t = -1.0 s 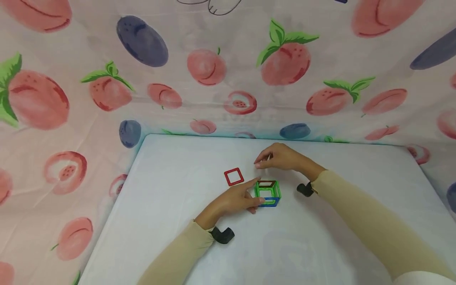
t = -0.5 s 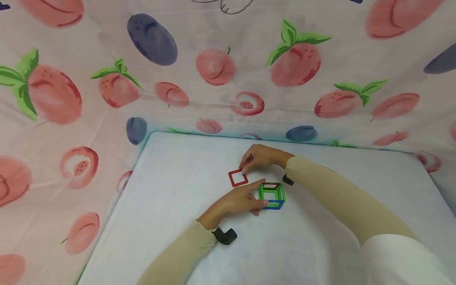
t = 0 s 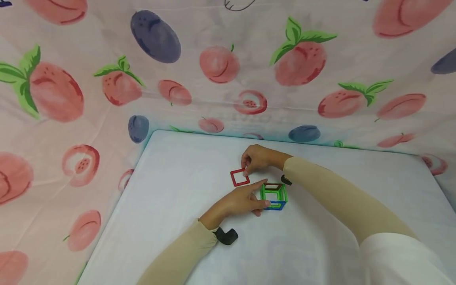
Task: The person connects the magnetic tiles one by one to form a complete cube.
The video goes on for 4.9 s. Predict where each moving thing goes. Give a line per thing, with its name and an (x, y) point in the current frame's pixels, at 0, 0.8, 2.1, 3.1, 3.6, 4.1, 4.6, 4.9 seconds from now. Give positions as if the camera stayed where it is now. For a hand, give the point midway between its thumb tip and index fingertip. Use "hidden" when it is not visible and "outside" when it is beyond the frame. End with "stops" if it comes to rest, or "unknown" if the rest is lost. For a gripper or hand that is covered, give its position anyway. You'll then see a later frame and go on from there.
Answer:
red square magnetic tile: (240, 177) (270, 164) (287, 190) (278, 190) stops
right hand: (245, 172) (279, 164) (297, 186) (284, 183) (281, 184) (281, 189) (283, 198) (282, 201)

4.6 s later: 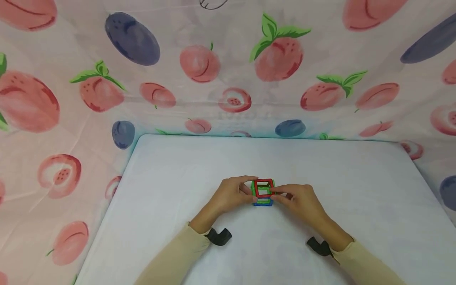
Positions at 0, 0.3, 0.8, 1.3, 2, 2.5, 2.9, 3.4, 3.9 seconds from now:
right hand: (272, 195) (271, 197) (271, 194) (273, 184) (272, 185) (272, 190) stops

